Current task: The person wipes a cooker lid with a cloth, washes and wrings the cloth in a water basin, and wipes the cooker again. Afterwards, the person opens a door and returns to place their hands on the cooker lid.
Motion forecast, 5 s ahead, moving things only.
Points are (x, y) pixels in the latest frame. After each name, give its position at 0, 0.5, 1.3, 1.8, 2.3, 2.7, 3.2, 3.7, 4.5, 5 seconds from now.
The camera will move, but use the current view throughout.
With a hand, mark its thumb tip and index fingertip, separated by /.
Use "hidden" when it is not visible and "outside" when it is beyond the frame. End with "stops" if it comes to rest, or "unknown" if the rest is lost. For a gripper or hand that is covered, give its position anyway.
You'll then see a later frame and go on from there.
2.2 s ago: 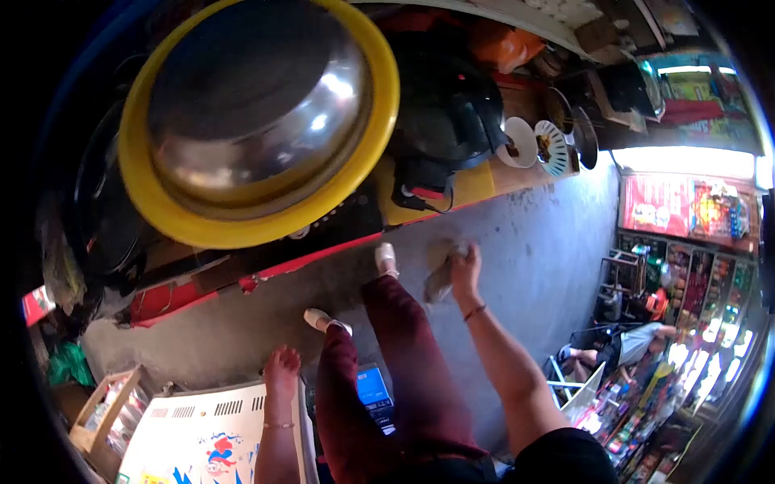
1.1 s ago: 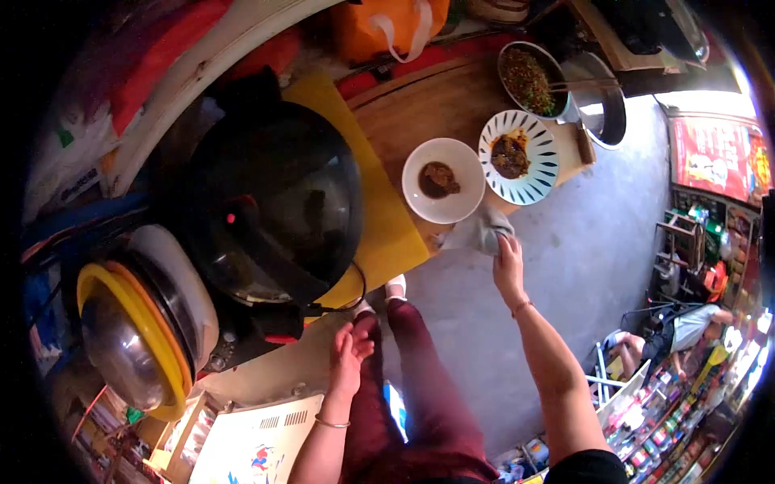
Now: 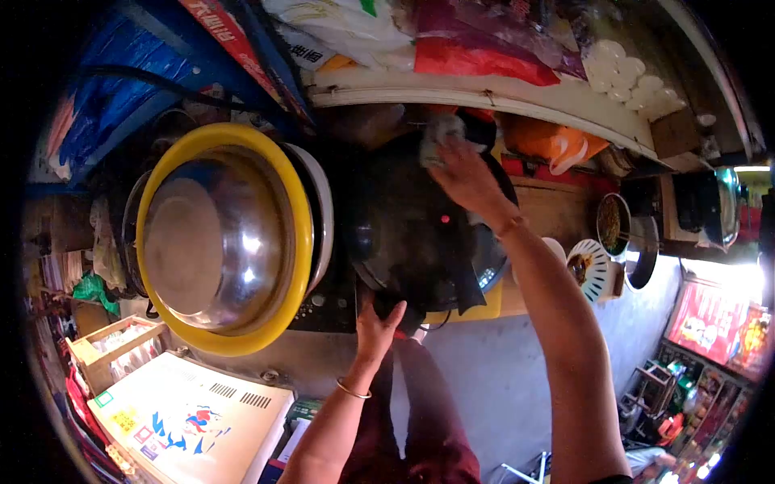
grey cleaning cloth: (440, 138) (418, 137) (488, 99) (591, 110) (317, 82) (550, 117) (634, 130) (594, 377) (659, 441) (688, 355)
left hand: (402, 304)/(376, 286) (403, 306)/(382, 292) (402, 307)/(381, 297) (397, 313)/(375, 296) (402, 310)/(372, 290) (395, 310)/(378, 301) (362, 311)/(342, 306) (390, 346)/(386, 348) (620, 390)/(611, 388) (679, 344)/(677, 341)
right hand: (437, 177)/(430, 155) (441, 155)/(420, 132) (508, 114)/(491, 89) (600, 126)/(597, 106) (332, 101)/(318, 87) (579, 126)/(568, 104) (644, 134)/(646, 130) (631, 349)/(611, 337) (665, 449)/(665, 439) (697, 367)/(695, 358)

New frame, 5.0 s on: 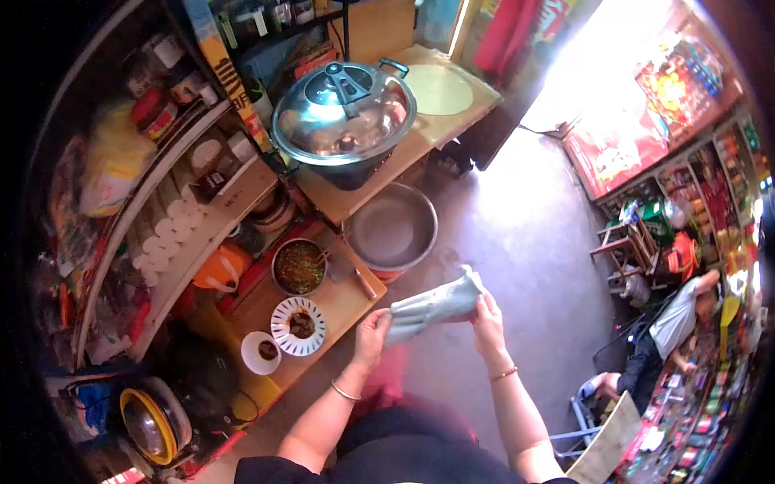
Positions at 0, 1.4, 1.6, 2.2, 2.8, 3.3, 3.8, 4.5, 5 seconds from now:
grey cleaning cloth: (436, 305) (379, 245) (375, 242) (388, 237) (380, 222) (375, 235) (394, 233) (383, 242) (398, 237)
left hand: (388, 316)/(392, 311) (376, 251)/(368, 264) (372, 243)/(376, 250) (376, 249)/(371, 262) (369, 235)/(368, 232) (373, 246)/(361, 255) (384, 241)/(387, 246) (383, 253)/(383, 264) (376, 245)/(377, 256)
right hand: (479, 297)/(471, 287) (374, 235)/(372, 227) (379, 238)/(373, 233) (374, 223)/(362, 216) (388, 202)/(383, 200) (392, 227)/(375, 223) (396, 233)/(389, 232) (392, 223)/(378, 223) (406, 230)/(399, 233)

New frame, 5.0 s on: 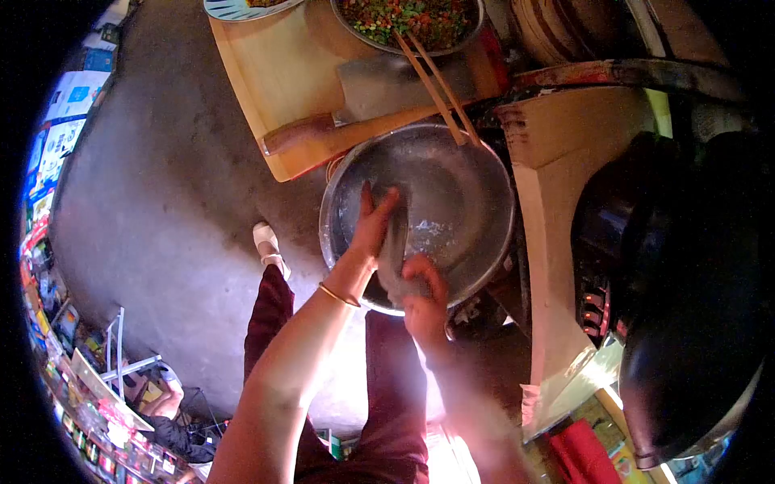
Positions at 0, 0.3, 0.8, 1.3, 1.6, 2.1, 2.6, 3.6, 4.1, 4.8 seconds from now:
grey cleaning cloth: (395, 252) (397, 239) (386, 225) (385, 260) (391, 244) (399, 233) (392, 240) (386, 262) (383, 228) (383, 224)
left hand: (395, 194)/(374, 183) (388, 204)/(403, 204) (387, 218)/(361, 197) (386, 217)/(395, 212) (367, 222)/(388, 227) (401, 225)/(371, 204) (383, 215)/(403, 215) (394, 216)/(400, 210) (383, 219)/(357, 200) (396, 254)/(407, 232)
right hand: (404, 284)/(403, 262) (395, 233)/(407, 221) (405, 234)/(407, 215) (379, 282)/(378, 269) (407, 224)/(414, 212) (406, 238)/(412, 224) (392, 240)/(399, 232) (382, 270)/(389, 261) (409, 237)/(419, 219) (404, 241)/(404, 226)

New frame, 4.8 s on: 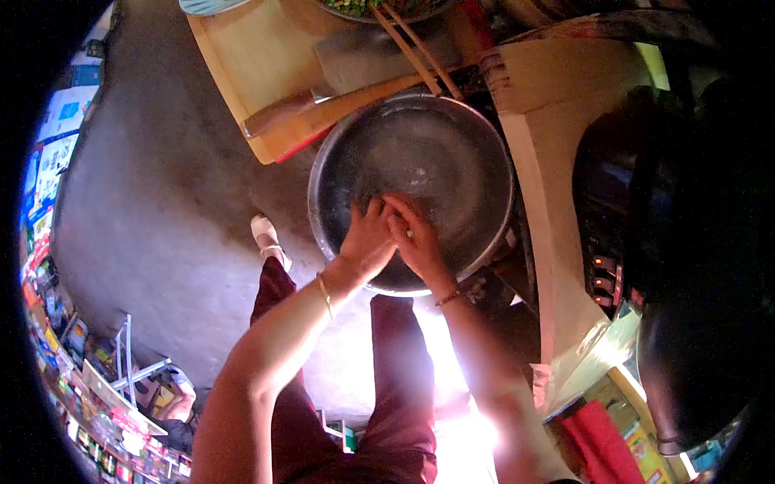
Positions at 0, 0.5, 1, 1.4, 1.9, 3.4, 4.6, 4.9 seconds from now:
grey cleaning cloth: (373, 200) (415, 202) (418, 271) (413, 272) (416, 237) (390, 248) (428, 317) (480, 409)
left hand: (389, 231)/(399, 206) (422, 223)/(411, 181) (396, 245)/(426, 219) (389, 239)/(395, 225) (389, 243)/(398, 201) (383, 247)/(388, 232) (426, 317)/(434, 300) (460, 408)/(471, 380)
right hand: (396, 216)/(395, 200) (421, 215)/(405, 203) (403, 259)/(391, 252) (383, 254)/(389, 237) (400, 240)/(404, 243) (381, 263)/(388, 258) (407, 347)/(417, 339) (482, 449)/(481, 415)

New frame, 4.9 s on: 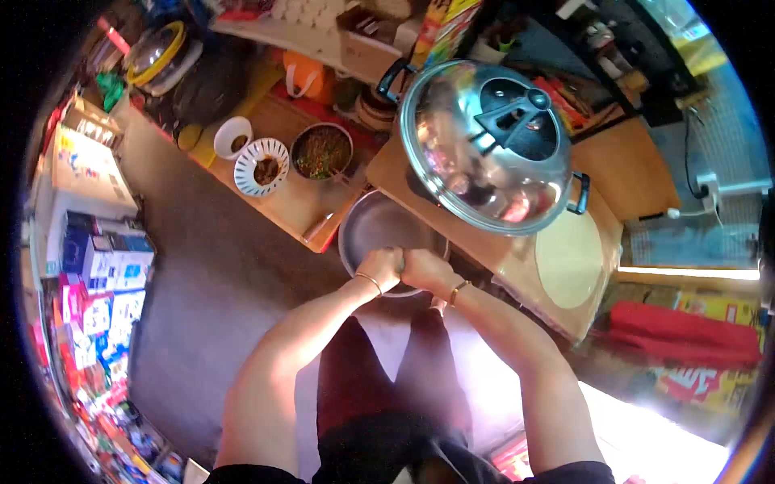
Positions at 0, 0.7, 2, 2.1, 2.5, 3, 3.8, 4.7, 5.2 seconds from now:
grey cleaning cloth: (402, 263) (435, 273) (448, 285) (442, 291) (463, 331) (433, 376) (392, 360) (506, 430) (513, 386)
left hand: (398, 267)/(399, 259) (438, 281)/(433, 271) (429, 292)/(421, 267) (436, 290)/(423, 262) (439, 324)/(436, 315) (457, 332)/(459, 351) (382, 322)/(383, 312) (484, 444)/(534, 345) (467, 451)/(538, 360)
right hand: (405, 270)/(405, 265) (446, 293)/(449, 279) (445, 308)/(460, 276) (443, 319)/(451, 285) (511, 303)/(485, 301) (440, 384)/(440, 324) (446, 351)/(434, 343) (469, 409)/(467, 382) (472, 342)/(490, 321)

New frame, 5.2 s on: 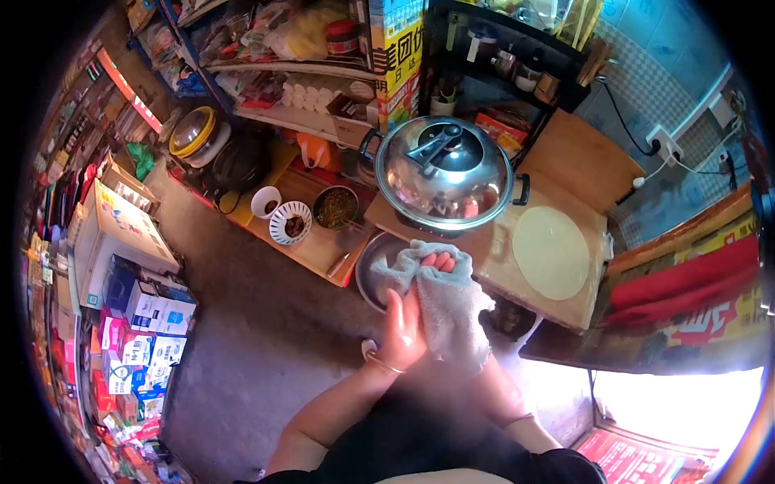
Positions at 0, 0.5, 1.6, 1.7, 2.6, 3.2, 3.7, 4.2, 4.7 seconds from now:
grey cleaning cloth: (441, 294) (470, 292) (399, 320) (378, 312) (376, 320) (428, 331) (435, 273) (410, 292) (404, 316)
left hand: (376, 285)/(436, 258) (461, 336)/(457, 290) (372, 288)/(392, 271) (368, 283)/(375, 270) (364, 308)/(389, 298) (350, 258)/(411, 230) (373, 295)/(431, 271) (410, 280)/(434, 272) (424, 322)/(432, 304)
right hand: (419, 281)/(426, 263) (449, 275)/(453, 257) (370, 330)/(366, 279) (389, 338)/(376, 315) (384, 320)/(378, 304) (403, 325)/(417, 292) (419, 272)/(426, 247) (397, 306)/(403, 277) (396, 335)/(390, 298)

